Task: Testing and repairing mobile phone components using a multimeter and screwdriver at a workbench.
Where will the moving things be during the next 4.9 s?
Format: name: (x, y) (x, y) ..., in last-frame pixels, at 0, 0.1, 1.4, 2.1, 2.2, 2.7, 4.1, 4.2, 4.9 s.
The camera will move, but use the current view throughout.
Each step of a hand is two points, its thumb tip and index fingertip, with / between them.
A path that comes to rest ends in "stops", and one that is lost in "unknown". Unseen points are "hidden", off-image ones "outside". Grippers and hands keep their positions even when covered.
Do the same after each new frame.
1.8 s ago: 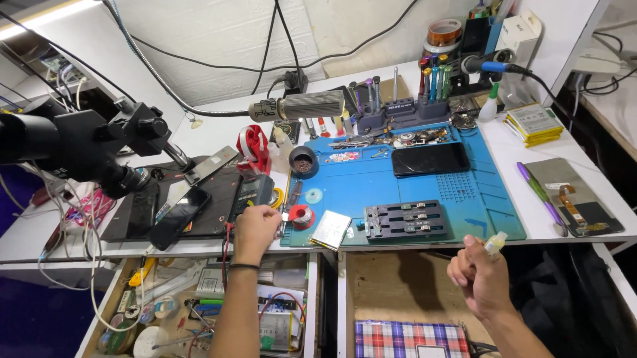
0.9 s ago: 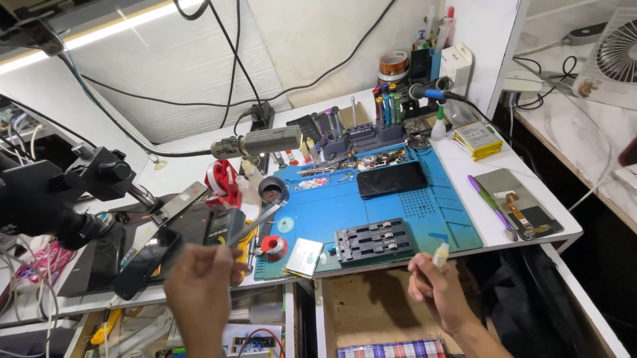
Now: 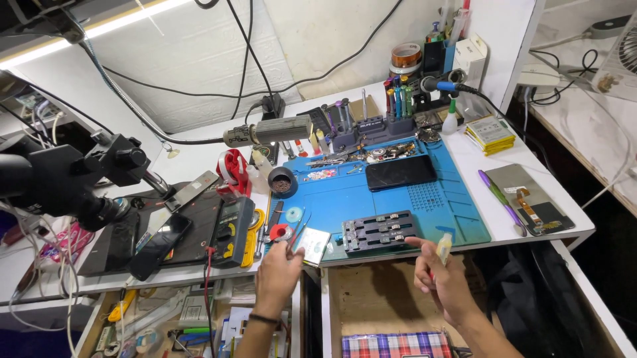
yellow flux syringe: (442, 252) (438, 252) (441, 252) (430, 262) (433, 259) (425, 262) (416, 267) (417, 267) (464, 258)
curved metal tweezers: (297, 234) (301, 232) (349, 210) (376, 217) (383, 217) (351, 246) (342, 222) (343, 224) (315, 232)
white phone battery with green sticker: (313, 246) (314, 244) (370, 225) (398, 275) (401, 268) (398, 247) (380, 247) (381, 250) (429, 225)
left hand: (305, 253)/(297, 264) (304, 248)/(292, 253) (364, 224)/(342, 235) (383, 260)/(357, 240) (390, 244)/(384, 241) (385, 262)/(386, 261) (367, 246)/(347, 254) (370, 247)/(348, 254) (303, 247)/(299, 250)
right hand: (423, 245)/(404, 241) (419, 247)/(401, 248) (423, 247)/(406, 249) (422, 262)/(393, 270) (408, 264)/(404, 259) (403, 261)/(397, 253) (396, 267)/(387, 253) (397, 268)/(387, 255) (441, 244)/(434, 236)

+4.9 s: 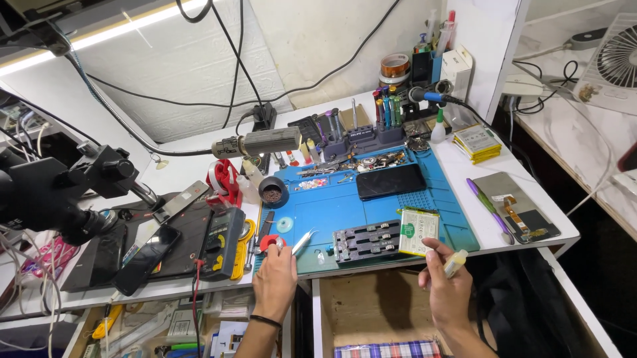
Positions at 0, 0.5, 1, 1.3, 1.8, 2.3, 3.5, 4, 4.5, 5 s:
yellow flux syringe: (453, 266) (457, 265) (456, 264) (458, 265) (457, 266) (464, 264) (464, 263) (458, 257) stops
curved metal tweezers: (301, 244) (286, 254) stops
white phone battery with green sticker: (418, 233) (422, 233) (420, 233) (422, 234) (421, 234) (429, 230) (430, 230) (424, 225) stops
grey and teal circuit board holder: (369, 242) (367, 244) (367, 246) (359, 233) (361, 227) (375, 247) (373, 239) (367, 237) (365, 233) (369, 231)
left hand: (293, 257)/(289, 259) (354, 272)/(346, 219) (356, 264)/(351, 230) (342, 230)/(342, 229) (349, 252)/(338, 213) (357, 270)/(364, 260) (363, 261)/(369, 246) (378, 263)/(386, 243) (371, 268)/(387, 245) (372, 265)/(387, 243)
right hand: (430, 252)/(423, 244) (433, 254)/(427, 245) (433, 252)/(426, 243) (435, 253)/(428, 244) (434, 253)/(426, 245) (441, 249)/(435, 242) (440, 249)/(435, 241) (435, 244)/(429, 236) (433, 239)/(432, 231) (437, 243)/(435, 236)

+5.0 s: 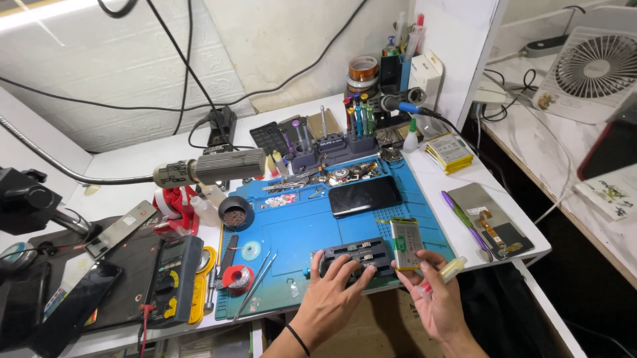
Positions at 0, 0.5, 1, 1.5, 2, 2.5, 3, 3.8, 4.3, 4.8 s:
yellow flux syringe: (445, 273) (444, 279) (442, 275) (438, 279) (441, 273) (438, 276) (424, 279) (410, 293) (429, 282) (431, 277)
white phone battery with green sticker: (406, 244) (404, 253) (404, 249) (398, 254) (400, 249) (398, 253) (378, 256) (361, 288) (371, 290) (342, 257)
left hand: (355, 292)/(371, 268) (370, 285)/(387, 270) (356, 286)/(368, 255) (361, 271)/(384, 252) (357, 263)/(366, 244) (354, 253)/(363, 223) (338, 290)/(316, 227) (333, 270)/(328, 244) (365, 287)/(351, 298) (338, 257)/(323, 273)
right hand: (422, 265)/(419, 256) (422, 269)/(419, 264) (422, 266)/(418, 260) (417, 269)/(414, 263) (418, 264)/(416, 257) (417, 266)/(412, 262) (399, 272)/(390, 268) (383, 290)/(377, 267) (406, 274)/(397, 265) (407, 268)/(401, 267)

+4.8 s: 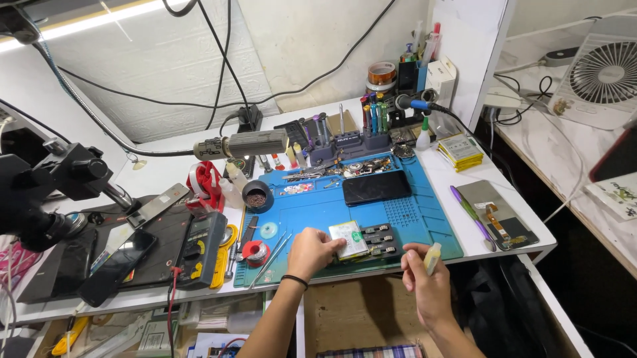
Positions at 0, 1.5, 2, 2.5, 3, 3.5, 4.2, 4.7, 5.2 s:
yellow flux syringe: (431, 261) (427, 260) (428, 260) (427, 261) (428, 260) (428, 260) (429, 260) (389, 282) (395, 273)
left hand: (345, 241)/(329, 255) (347, 234)/(346, 232) (344, 230)/(342, 219) (346, 276)/(346, 251) (348, 265)/(344, 264) (343, 265)/(346, 262) (344, 271)/(345, 266) stops
right hand: (409, 251)/(403, 251) (404, 254)/(399, 254) (406, 254)/(400, 254) (405, 255)/(400, 255) (405, 255)/(399, 254) (405, 254)/(400, 254) (406, 254)/(401, 254) (377, 281)/(366, 261) (384, 273)/(374, 253)

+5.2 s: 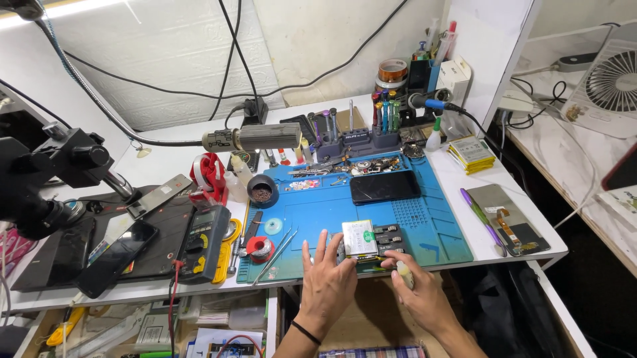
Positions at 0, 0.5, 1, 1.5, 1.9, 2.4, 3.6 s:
yellow flux syringe: (405, 274) (418, 270) (421, 268) (403, 284) (379, 298) (423, 259) (439, 260)
curved metal tweezers: (275, 257) (275, 257) (275, 257) (275, 257) (275, 257) (281, 245) (383, 283)
left hand: (353, 266)/(353, 268) (347, 284)/(354, 260) (357, 279)/(352, 248) (392, 307)/(390, 300) (374, 295)/(370, 292) (276, 268)/(266, 264) (381, 297)/(390, 310)
right hand: (394, 274)/(385, 253) (404, 266)/(394, 248) (402, 263)/(400, 241) (388, 280)/(397, 237) (372, 300)/(372, 255) (415, 266)/(410, 289) (443, 248)/(428, 258)

